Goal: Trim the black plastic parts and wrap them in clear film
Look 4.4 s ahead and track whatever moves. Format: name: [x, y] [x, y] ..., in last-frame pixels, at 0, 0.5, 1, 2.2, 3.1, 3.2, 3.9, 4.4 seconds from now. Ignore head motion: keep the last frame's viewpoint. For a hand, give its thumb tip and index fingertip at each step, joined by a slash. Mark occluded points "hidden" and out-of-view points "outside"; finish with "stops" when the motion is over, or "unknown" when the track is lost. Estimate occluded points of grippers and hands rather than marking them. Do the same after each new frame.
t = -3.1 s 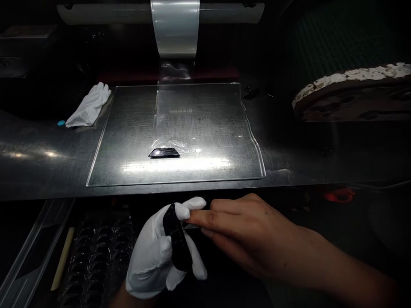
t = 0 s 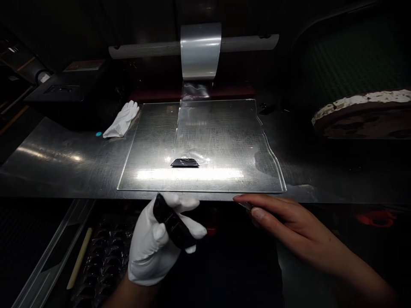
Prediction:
black trapezoid plastic part: [174, 223] [205, 236] [208, 239] [186, 215] [191, 215] [192, 215] [189, 219] [189, 217]
slim utility knife: [246, 207] [223, 213] [217, 211] [219, 228] [219, 230] [221, 230] [227, 226] [232, 213]
left hand: [166, 223]/[180, 202] [204, 229]/[216, 218] [224, 231]/[225, 227] [184, 201]/[191, 198] [195, 202]/[201, 201] [196, 203]/[199, 200] [192, 210]/[189, 200] [183, 203]/[190, 197]
right hand: [252, 212]/[233, 199] [238, 221]/[213, 202] [232, 221]/[212, 202] [230, 235]/[220, 233] [234, 231]/[228, 237] [235, 232]/[229, 237] [239, 234]/[228, 234] [250, 225]/[229, 210]

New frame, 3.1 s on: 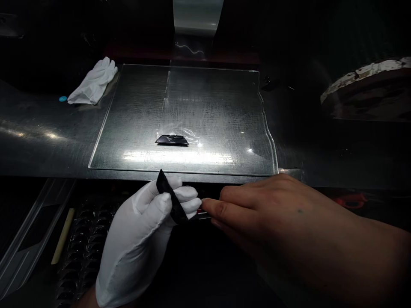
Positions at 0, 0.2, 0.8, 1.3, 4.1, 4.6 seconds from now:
black trapezoid plastic part: [172, 198] [174, 198] [169, 203] [168, 200] [243, 215] [196, 206]
slim utility knife: [205, 216] [205, 215] [209, 211] [222, 198] [315, 155] [315, 155]
left hand: [178, 183]/[185, 181] [180, 184]/[183, 180] [173, 192]/[171, 180] [162, 183]/[173, 177] [235, 213]/[232, 203] [203, 213]/[199, 192]
right hand: [222, 214]/[214, 222] [223, 216]/[215, 221] [228, 219]/[214, 218] [241, 209]/[218, 193] unknown

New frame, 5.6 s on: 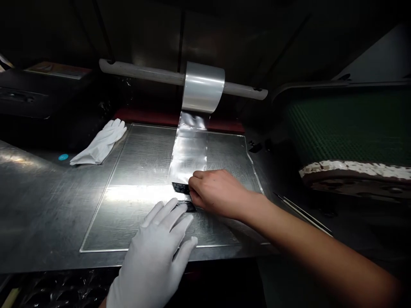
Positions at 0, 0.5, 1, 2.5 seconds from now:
slim utility knife: [304, 215] [288, 203] [300, 209] [301, 212]
left hand: [192, 234]/[197, 215] [168, 219]/[170, 199] [172, 194]/[174, 180] [186, 206]/[188, 208]
right hand: [194, 189]/[198, 192] [295, 215]/[289, 207] [302, 216]/[297, 207] [254, 207]/[239, 197]

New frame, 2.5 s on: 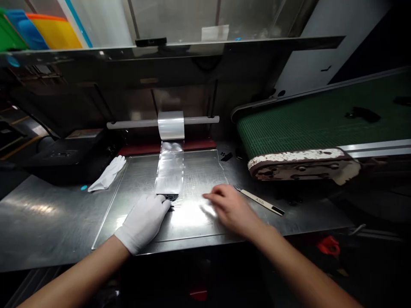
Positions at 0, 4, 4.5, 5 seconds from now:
black trapezoid plastic part: [170, 197] hidden hidden [165, 212]
black trapezoid plastic part: hidden [400, 100] [313, 150] [206, 210]
right hand: [216, 202]/[206, 196] [348, 168]/[328, 170] [330, 115]/[338, 106] [235, 219]/[221, 218]

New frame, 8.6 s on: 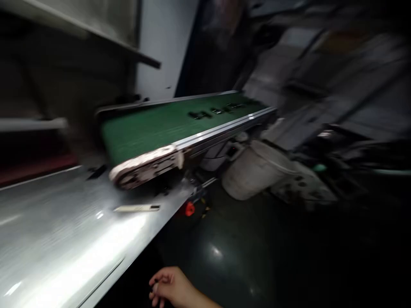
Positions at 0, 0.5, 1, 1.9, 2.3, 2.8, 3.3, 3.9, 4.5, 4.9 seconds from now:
slim utility knife: [138, 208] [138, 208] [127, 201] outside outside outside hidden outside outside outside
right hand: [144, 267]/[145, 269] [212, 186]/[211, 190] [124, 210]/[120, 204] unknown

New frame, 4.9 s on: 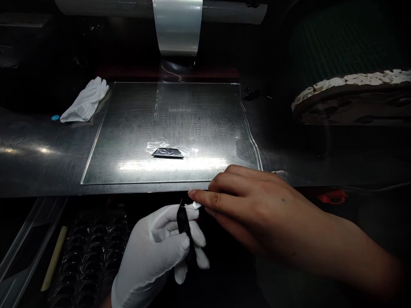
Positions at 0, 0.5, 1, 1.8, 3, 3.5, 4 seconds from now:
black trapezoid plastic part: [185, 233] [186, 234] [176, 224] [175, 220] [171, 212] [168, 208] [169, 206]
slim utility knife: [195, 205] [196, 203] [192, 206] [194, 216] [196, 212] [192, 210] hidden
left hand: [194, 228]/[197, 217] [193, 225]/[198, 216] [179, 219]/[191, 197] [182, 217]/[187, 194] [170, 205]/[176, 193] [171, 208]/[175, 193] [169, 203]/[172, 188]
right hand: [210, 210]/[190, 195] [211, 207]/[193, 190] [205, 209]/[198, 210] [207, 219]/[196, 217] [210, 218]/[214, 226] [206, 213]/[203, 216] unknown

